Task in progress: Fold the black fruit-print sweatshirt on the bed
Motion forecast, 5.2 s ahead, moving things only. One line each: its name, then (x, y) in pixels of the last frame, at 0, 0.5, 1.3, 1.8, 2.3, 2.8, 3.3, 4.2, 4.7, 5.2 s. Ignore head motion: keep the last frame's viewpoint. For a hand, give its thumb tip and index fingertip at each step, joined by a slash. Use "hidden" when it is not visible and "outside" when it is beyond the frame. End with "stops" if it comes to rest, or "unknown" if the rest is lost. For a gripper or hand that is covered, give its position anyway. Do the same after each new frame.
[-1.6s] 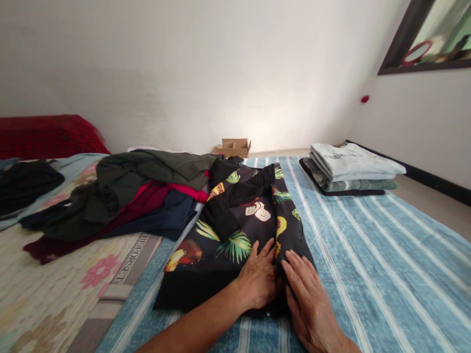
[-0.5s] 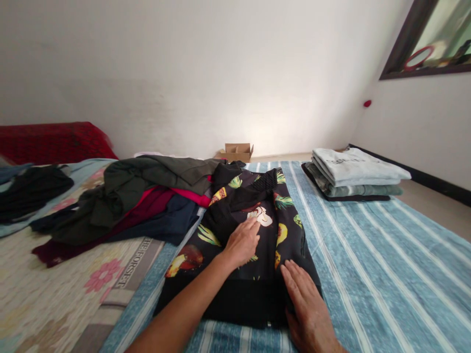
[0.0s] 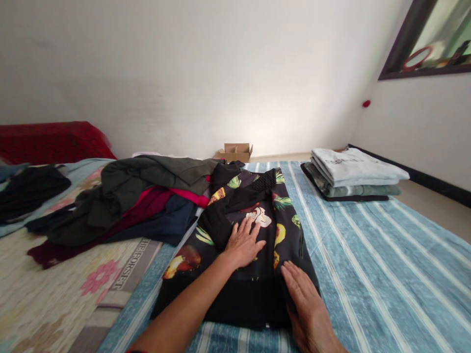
black fruit-print sweatshirt: (241, 237) (242, 235) (246, 234) (243, 234) (244, 234) (244, 232) (243, 230) (246, 227) stops
left hand: (265, 242)/(261, 223) (286, 262)/(290, 241) (301, 259)/(295, 234) (290, 274)/(296, 235) (279, 231)/(283, 222) (287, 214)/(281, 214) (281, 214)/(278, 211) (276, 198)/(266, 186) (274, 197)/(270, 190) (271, 197)/(267, 194)
right hand: (295, 301)/(282, 269) (313, 285)/(311, 260) (336, 279)/(333, 260) (300, 293)/(293, 266) (290, 293)/(280, 270) (290, 291)/(281, 267) (276, 290)/(271, 269) (274, 290)/(271, 272) (277, 285)/(271, 270) (280, 281)/(270, 269)

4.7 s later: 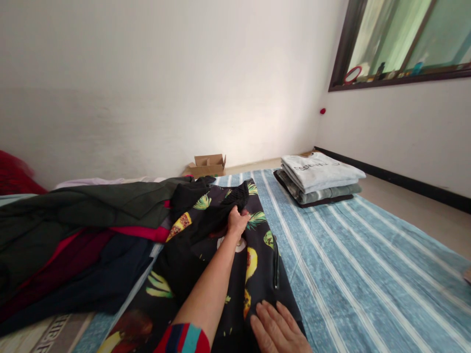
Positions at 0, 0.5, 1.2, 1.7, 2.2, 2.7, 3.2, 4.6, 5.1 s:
black fruit-print sweatshirt: (218, 265) (218, 263) (218, 262) (216, 261) (216, 250) (220, 245) (220, 246) (223, 261) (221, 260)
left hand: (250, 216)/(244, 209) (247, 217)/(242, 214) (252, 212)/(248, 212) (269, 226)/(258, 217) (269, 231)/(261, 217) (271, 231)/(259, 222) (270, 230)/(260, 221) (227, 230)/(226, 225) (189, 237)/(188, 236)

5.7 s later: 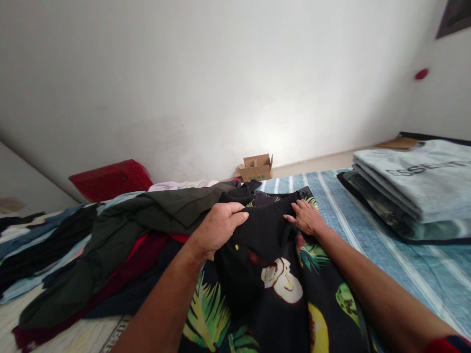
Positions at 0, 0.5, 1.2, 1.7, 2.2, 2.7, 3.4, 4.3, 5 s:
left hand: (251, 217)/(250, 223) (239, 215)/(238, 218) (282, 239)/(286, 238) (278, 251)/(285, 239) (310, 253)/(311, 248) (312, 263)/(309, 246) (310, 264)/(309, 250) (241, 256)/(246, 252) (217, 245)/(213, 240)
right hand: (285, 215)/(292, 210) (285, 214)/(293, 209) (286, 213)/(293, 209) (285, 213)/(293, 209) (287, 213)/(293, 209) (289, 211)/(292, 207) (299, 221)/(293, 213) (286, 221)/(290, 219) (286, 221)/(289, 220)

